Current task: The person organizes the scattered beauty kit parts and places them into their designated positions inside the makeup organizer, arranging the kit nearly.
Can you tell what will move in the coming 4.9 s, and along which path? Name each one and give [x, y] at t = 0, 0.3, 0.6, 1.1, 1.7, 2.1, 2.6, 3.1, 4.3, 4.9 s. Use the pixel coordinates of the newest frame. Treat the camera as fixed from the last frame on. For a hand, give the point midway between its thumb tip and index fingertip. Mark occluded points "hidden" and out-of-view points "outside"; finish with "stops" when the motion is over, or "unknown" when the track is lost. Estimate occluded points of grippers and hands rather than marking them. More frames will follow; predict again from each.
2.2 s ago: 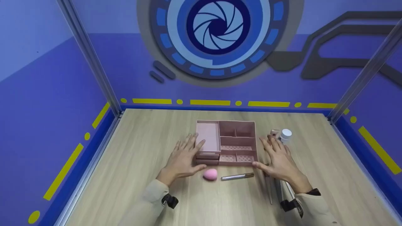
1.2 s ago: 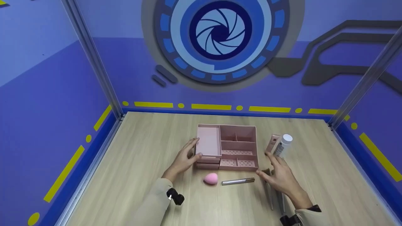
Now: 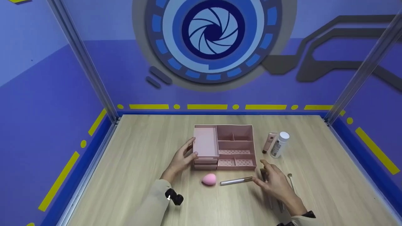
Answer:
cream-handled makeup brush: [267, 190] [267, 190] [267, 190] [267, 190] [267, 190] [267, 190] [268, 188] [268, 188] [262, 172] [251, 159]
right hand: [258, 171] [259, 172] [259, 174] [259, 175] [259, 177] [263, 177] [267, 179] [267, 178] [262, 163] [252, 151]

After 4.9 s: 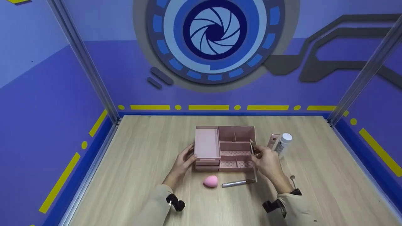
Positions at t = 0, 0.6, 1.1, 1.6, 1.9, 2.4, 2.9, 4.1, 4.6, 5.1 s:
cream-handled makeup brush: [254, 161] [244, 151] [235, 145] [227, 139] [222, 137] [216, 134] [209, 134] [198, 140] stops
right hand: [254, 152] [245, 143] [235, 136] [228, 131] [224, 129] [217, 127] [212, 126] [202, 134] stops

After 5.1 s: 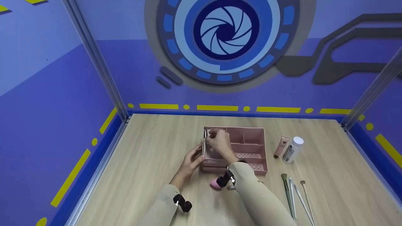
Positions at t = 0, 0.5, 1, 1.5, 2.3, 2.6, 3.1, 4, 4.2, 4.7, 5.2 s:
right hand: [210, 138] [213, 137] [221, 136] [228, 137] [243, 141] [253, 143] [266, 147] [282, 156] [285, 160] [288, 167] [289, 175]

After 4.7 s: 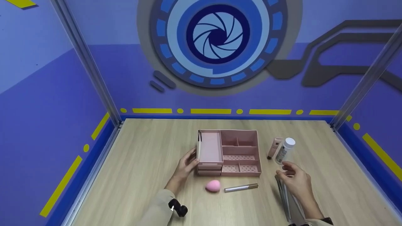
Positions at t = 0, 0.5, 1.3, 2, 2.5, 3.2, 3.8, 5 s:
green-handled makeup brush: [283, 196] [283, 196] [283, 196] [283, 196] [284, 197] [284, 196] [283, 194] [273, 180]
right hand: [281, 168] [282, 176] [281, 182] [280, 186] [281, 187] [282, 186] [280, 183] [271, 168]

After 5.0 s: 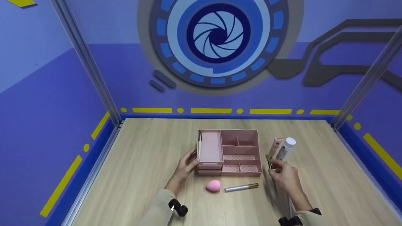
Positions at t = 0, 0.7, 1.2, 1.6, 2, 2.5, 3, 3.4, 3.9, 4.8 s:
green-handled makeup brush: [274, 180] [265, 168] [256, 161] [248, 154] [242, 152] [235, 148] [230, 145] [226, 144] [219, 142] [211, 143]
right hand: [272, 168] [264, 158] [256, 152] [247, 145] [240, 142] [233, 137] [229, 135] [224, 134] [218, 133] [211, 135]

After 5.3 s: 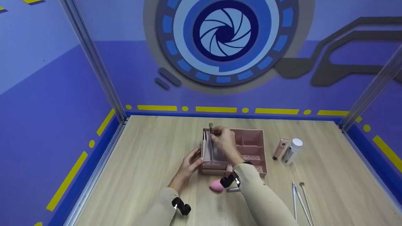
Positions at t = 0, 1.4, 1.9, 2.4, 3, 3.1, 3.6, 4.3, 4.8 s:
right hand: [213, 135] [211, 137] [216, 135] [227, 135] [238, 139] [240, 140] [251, 145] [270, 155] [282, 158]

